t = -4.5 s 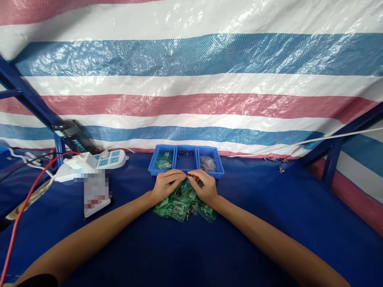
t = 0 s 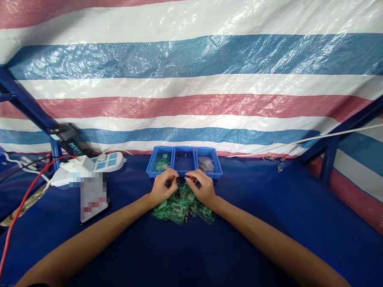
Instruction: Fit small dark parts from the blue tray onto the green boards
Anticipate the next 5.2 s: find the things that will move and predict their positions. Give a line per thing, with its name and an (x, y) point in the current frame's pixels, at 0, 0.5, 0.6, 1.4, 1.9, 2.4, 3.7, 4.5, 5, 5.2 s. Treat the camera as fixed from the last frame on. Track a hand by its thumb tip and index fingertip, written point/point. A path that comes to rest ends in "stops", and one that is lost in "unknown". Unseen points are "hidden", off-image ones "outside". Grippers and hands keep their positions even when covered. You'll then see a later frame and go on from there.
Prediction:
left hand: (175, 179)/(179, 177) (180, 179)/(181, 176) stops

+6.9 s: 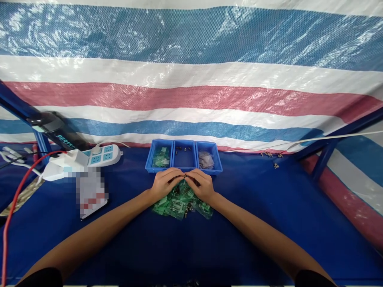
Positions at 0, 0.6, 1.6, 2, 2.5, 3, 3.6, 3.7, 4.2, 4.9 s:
small dark part: (184, 176) (184, 174) (195, 159) hidden hidden hidden hidden hidden hidden hidden
green board in clear bag: hidden hidden hidden (188, 182) (187, 182) (185, 175) stops
left hand: (182, 177)/(185, 174) (181, 177)/(182, 173) (176, 173)/(179, 172) (176, 173)/(179, 172) (180, 176)/(182, 167) (179, 175)/(180, 171) (180, 177)/(181, 173) (179, 176)/(179, 172) (180, 175)/(181, 170) (183, 176)/(182, 172)
right hand: (187, 177)/(184, 174) (188, 178)/(184, 172) (197, 160)/(196, 157) (192, 189)/(193, 182) (194, 178)/(194, 180) (190, 175)/(189, 173) (191, 173)/(189, 176) (192, 173)/(190, 175) (190, 174)/(193, 181) (189, 175)/(187, 175)

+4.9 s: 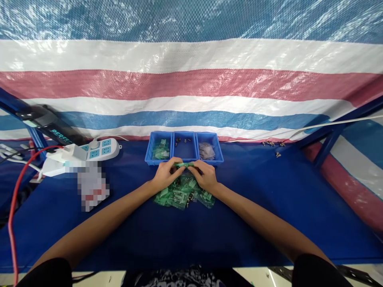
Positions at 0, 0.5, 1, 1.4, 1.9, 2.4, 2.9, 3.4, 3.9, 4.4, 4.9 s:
right hand: (189, 168)/(187, 167) (189, 168)/(186, 163) (189, 169)/(186, 160) (190, 168)/(187, 162) (190, 168)/(187, 162) (191, 168)/(187, 166) stops

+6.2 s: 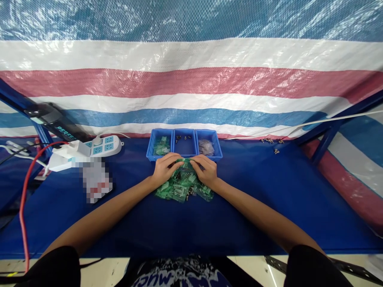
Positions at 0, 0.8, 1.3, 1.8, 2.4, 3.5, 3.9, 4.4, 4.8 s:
green board in clear bag: (186, 163) (186, 164) (186, 168) (186, 168) (187, 166) (185, 165) (183, 162) (162, 134) (161, 147)
left hand: (183, 162)/(184, 159) (183, 164)/(185, 160) (184, 164)/(184, 160) (183, 164)/(185, 160) (185, 165)/(184, 160) (182, 164)/(182, 159) (180, 162)/(180, 156) (159, 131)/(157, 128) (167, 141)/(168, 140)
right hand: (193, 161)/(189, 160) (192, 163)/(188, 161) (191, 164)/(188, 162) (191, 164)/(188, 163) (193, 162)/(190, 162) (191, 162)/(188, 163) (189, 158)/(194, 166) (189, 166)/(190, 169) (187, 169)/(184, 167)

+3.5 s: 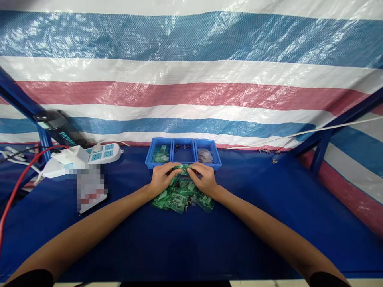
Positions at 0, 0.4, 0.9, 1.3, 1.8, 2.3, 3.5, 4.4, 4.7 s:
green board in clear bag: (184, 169) (182, 166) (162, 138) (161, 150) stops
left hand: (181, 170)/(181, 166) (179, 168)/(179, 163) (160, 137)/(157, 135) (166, 147)/(168, 147) (176, 165)/(179, 164) (176, 165)/(178, 164) (184, 172)/(184, 168) stops
right hand: (190, 168)/(187, 170) (188, 164)/(193, 173) (188, 174)/(189, 177) (186, 177)/(182, 175) (185, 174)/(182, 171) (184, 171)/(184, 170) (187, 171)/(185, 171) (190, 171)/(186, 168) (191, 171)/(186, 168)

